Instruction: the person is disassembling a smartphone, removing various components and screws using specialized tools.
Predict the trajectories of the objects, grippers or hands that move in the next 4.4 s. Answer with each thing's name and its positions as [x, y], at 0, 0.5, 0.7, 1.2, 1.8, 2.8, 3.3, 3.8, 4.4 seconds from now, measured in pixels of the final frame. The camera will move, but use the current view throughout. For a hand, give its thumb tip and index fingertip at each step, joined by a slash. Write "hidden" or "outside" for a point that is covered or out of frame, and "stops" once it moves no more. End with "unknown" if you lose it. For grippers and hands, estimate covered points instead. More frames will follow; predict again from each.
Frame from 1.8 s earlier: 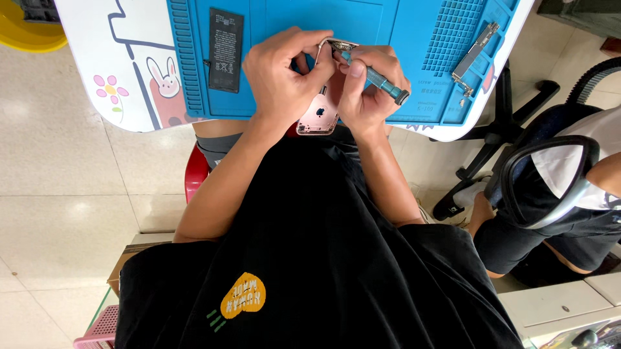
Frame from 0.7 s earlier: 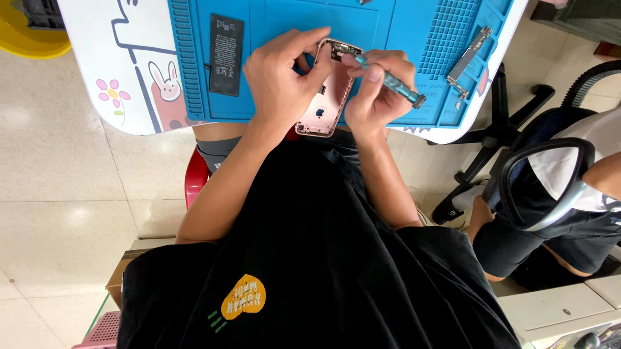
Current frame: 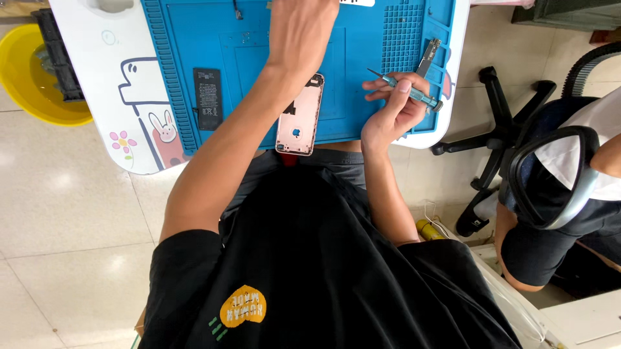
teal precision screwdriver: [408, 90] [418, 90] [415, 89] [409, 86] [389, 72] [384, 70] stops
curved metal tweezers: hidden hidden [295, 70] [274, 108] [285, 110] [287, 108] [292, 108] stops
right hand: [408, 82]/[394, 80] [419, 85]/[404, 82] [416, 84]/[397, 85] [411, 79]/[396, 79] [388, 67]/[377, 68] [385, 66]/[372, 69] stops

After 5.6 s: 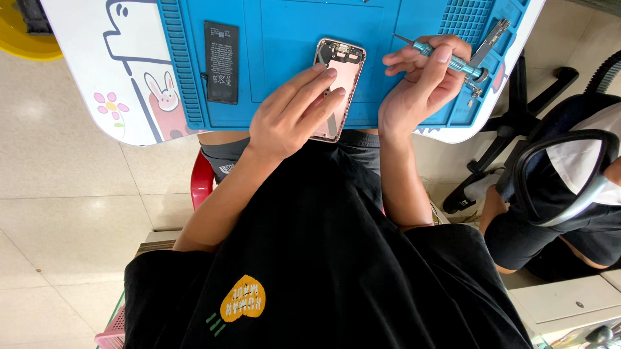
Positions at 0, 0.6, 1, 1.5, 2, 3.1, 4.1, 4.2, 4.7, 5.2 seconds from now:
teal precision screwdriver: [441, 57] [442, 57] [437, 55] [373, 45] [364, 50] [363, 47] [358, 47] stops
left hand: [338, 90]/[341, 91] [335, 88]/[337, 89] [332, 88]/[337, 88] [333, 86]/[336, 84] [328, 87]/[333, 80] stops
right hand: [444, 55]/[425, 50] [445, 54]/[427, 49] [440, 49]/[420, 47] [357, 41]/[352, 43] [346, 44]/[343, 42] [342, 40]/[348, 53] [339, 39]/[342, 42] [338, 38]/[341, 42] [336, 39]/[341, 42] [333, 41]/[338, 44]

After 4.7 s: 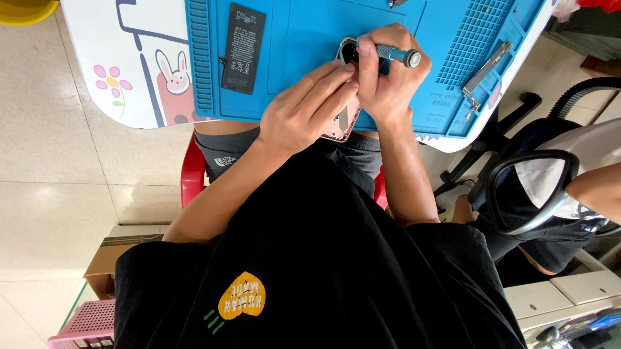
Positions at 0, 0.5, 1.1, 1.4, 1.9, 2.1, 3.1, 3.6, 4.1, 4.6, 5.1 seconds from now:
teal precision screwdriver: [386, 52] [385, 54] [375, 49] [377, 44] [391, 44] [395, 52] [401, 76] [398, 76] [398, 76] [401, 74] [402, 72]
right hand: [368, 41]/[367, 45] [366, 43]/[366, 46] [353, 43]/[354, 21] [353, 36]/[380, 10] [376, 37]/[383, 33] [379, 50]/[389, 41] [389, 71]/[395, 73] [386, 70]/[392, 75] [385, 69]/[391, 72] [392, 69]/[396, 71] [392, 66]/[396, 67]

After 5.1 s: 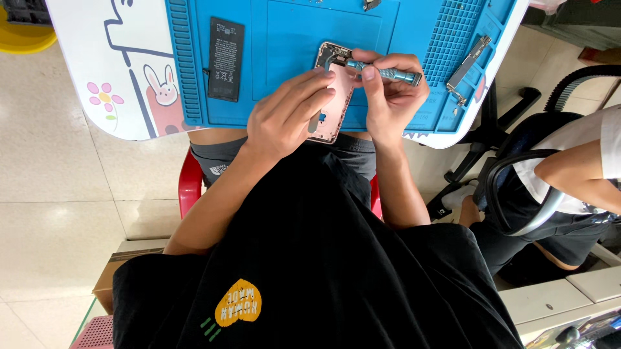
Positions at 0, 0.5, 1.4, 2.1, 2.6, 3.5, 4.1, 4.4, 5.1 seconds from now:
teal precision screwdriver: [378, 71] [379, 72] [383, 70] [384, 71] [384, 71] [385, 71] [388, 49] [386, 42] [391, 43]
curved metal tweezers: [319, 94] [318, 94] [319, 97] [311, 92] [307, 90] [306, 90] [285, 63] [288, 70] [288, 74]
left hand: [329, 98]/[332, 89] [326, 98]/[331, 87] [328, 97]/[333, 92] [317, 90]/[324, 84] [313, 89]/[320, 83] [309, 87]/[319, 83] [288, 66]/[293, 58] [294, 68]/[301, 63] [295, 76]/[296, 71]
right hand: [368, 65]/[374, 66] [371, 65]/[376, 65] [374, 61]/[380, 64] [376, 63]/[382, 66] [377, 63]/[382, 66] [378, 63]/[384, 66] [385, 44]/[387, 32] [381, 35]/[386, 27] [389, 38]/[390, 33]

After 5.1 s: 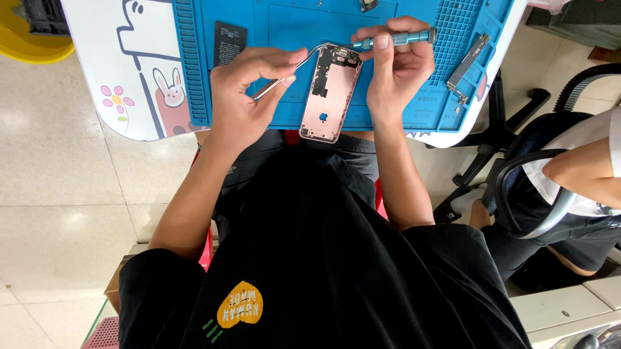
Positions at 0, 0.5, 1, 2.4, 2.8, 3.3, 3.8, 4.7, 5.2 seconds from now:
teal precision screwdriver: [388, 41] [398, 40] [394, 38] [365, 50] [363, 51] [362, 53] [361, 55] [364, 52] [390, 40]
curved metal tweezers: [288, 73] [278, 70] [286, 69] [288, 68] [286, 68] [287, 68] [286, 69] [288, 69] [276, 59]
left hand: [295, 75]/[296, 69] [285, 69]/[285, 69] [294, 69]/[287, 73] [291, 68]/[284, 75] [290, 68]/[285, 75] [291, 68]/[284, 75] [290, 68]/[285, 76] [291, 68]/[286, 74] [279, 58]/[280, 62]
right hand: [385, 36]/[387, 31] [399, 37]/[399, 42] [392, 34]/[390, 37] [352, 42]/[357, 41] [351, 42]/[354, 43] [350, 43]/[353, 44] [347, 45]/[353, 47] [348, 48]/[356, 35] [381, 39]/[385, 26]

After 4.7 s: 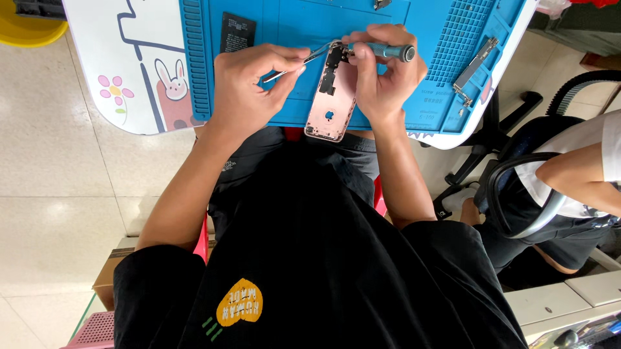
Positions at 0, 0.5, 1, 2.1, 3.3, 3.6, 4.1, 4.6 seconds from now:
teal precision screwdriver: [379, 50] [407, 40] [399, 34] [396, 39] [419, 39] [400, 44] [396, 41] [395, 41]
curved metal tweezers: [298, 64] [287, 54] [289, 42] stops
left hand: [303, 64]/[298, 70] [291, 53]/[293, 57] [304, 51]/[303, 55] [348, 71]/[344, 68] [344, 71]/[342, 69] [340, 86]/[338, 61] [336, 88]/[324, 54] [332, 89]/[329, 49]
right hand: [363, 45]/[372, 33] [398, 37]/[402, 25] [388, 26]/[391, 27] [394, 29]/[388, 31] [417, 34]/[407, 30] [393, 36]/[395, 35] [387, 34]/[390, 33] [387, 36]/[390, 35]

